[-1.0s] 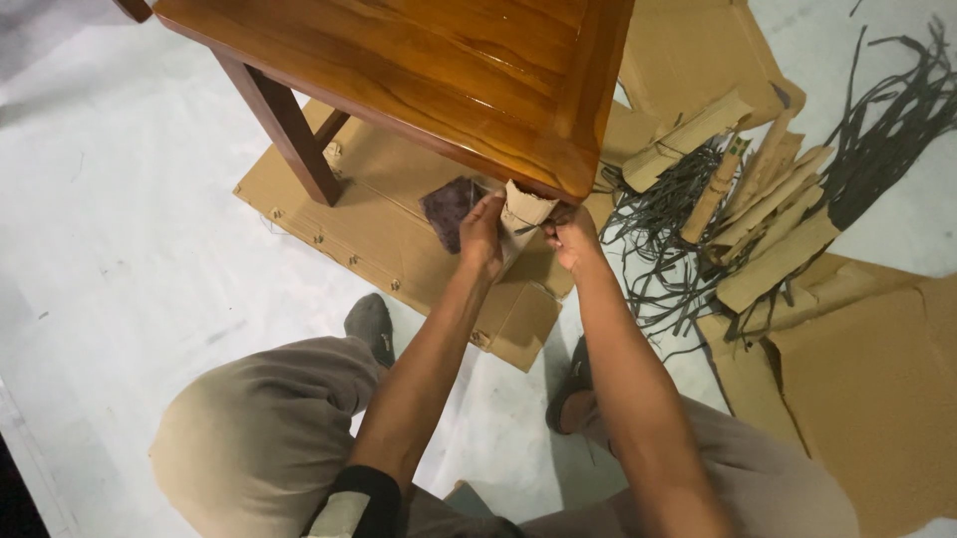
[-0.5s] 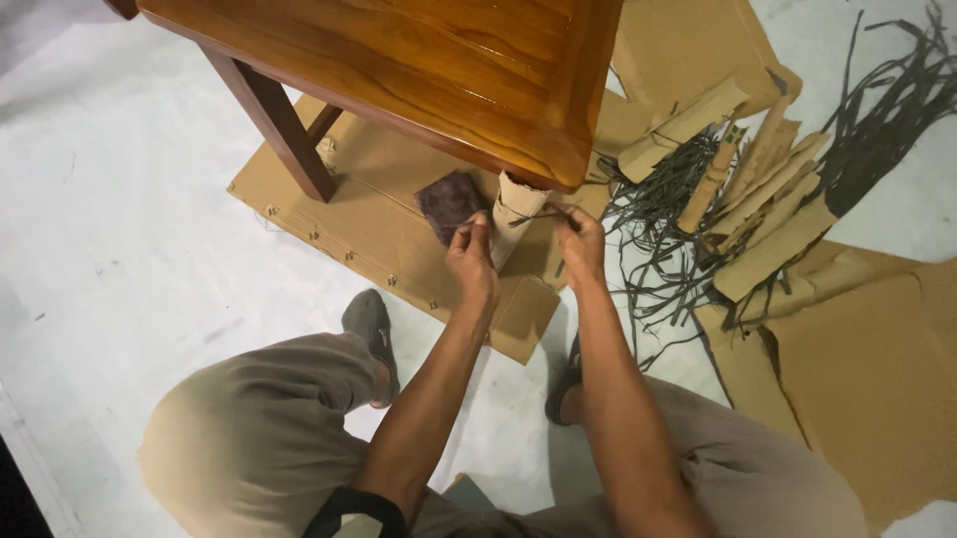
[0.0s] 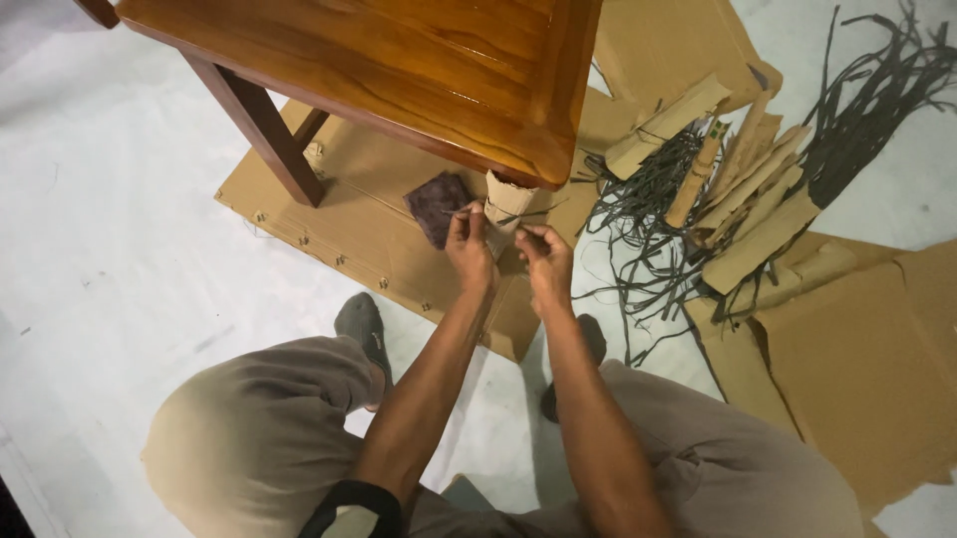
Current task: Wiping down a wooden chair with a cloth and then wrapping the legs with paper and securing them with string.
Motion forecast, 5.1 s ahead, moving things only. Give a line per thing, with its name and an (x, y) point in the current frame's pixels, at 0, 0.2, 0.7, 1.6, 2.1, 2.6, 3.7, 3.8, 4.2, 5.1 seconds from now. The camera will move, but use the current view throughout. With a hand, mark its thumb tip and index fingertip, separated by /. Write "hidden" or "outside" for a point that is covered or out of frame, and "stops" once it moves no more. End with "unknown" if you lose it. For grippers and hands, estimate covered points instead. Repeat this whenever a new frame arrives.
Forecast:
black string: (495, 226) (496, 230) (498, 239) (489, 243) (487, 256) (487, 268) (493, 261) (494, 261) (494, 255) (496, 251)
left hand: (480, 206)/(478, 219) (478, 214)/(474, 226) (475, 226)/(473, 227) (476, 237)/(474, 243) (498, 259)/(494, 259) (502, 272)/(498, 266) (497, 278)/(495, 271) (497, 276)/(495, 269) (490, 241)/(489, 252) (495, 263)/(497, 250)
right hand: (518, 234)/(520, 229) (517, 240)/(521, 234) (524, 245)/(526, 240) (505, 260)/(507, 253) (500, 279)/(496, 275) (507, 279)/(505, 281) (510, 263)/(504, 257) stops

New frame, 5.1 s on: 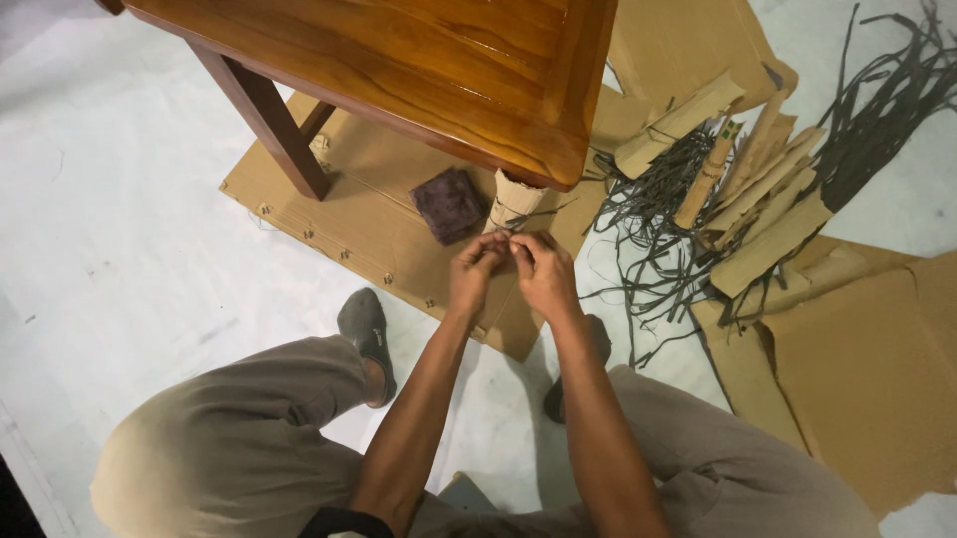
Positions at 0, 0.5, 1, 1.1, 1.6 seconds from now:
right hand: (515, 248)/(512, 243) (528, 252)/(530, 242) (532, 233)/(540, 232) stops

